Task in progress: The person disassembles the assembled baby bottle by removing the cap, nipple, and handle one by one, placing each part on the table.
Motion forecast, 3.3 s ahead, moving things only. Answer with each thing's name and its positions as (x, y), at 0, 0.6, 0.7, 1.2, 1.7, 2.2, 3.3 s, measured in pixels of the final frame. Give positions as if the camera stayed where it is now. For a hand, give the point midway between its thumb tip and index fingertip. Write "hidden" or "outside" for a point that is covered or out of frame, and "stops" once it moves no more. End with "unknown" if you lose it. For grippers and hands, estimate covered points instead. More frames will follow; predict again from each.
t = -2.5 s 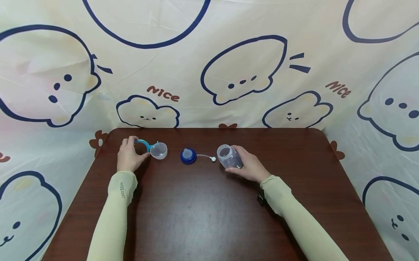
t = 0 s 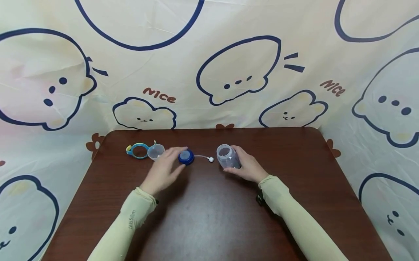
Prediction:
left hand: (182, 156) (210, 166) (211, 167) (213, 166) (215, 165) stops

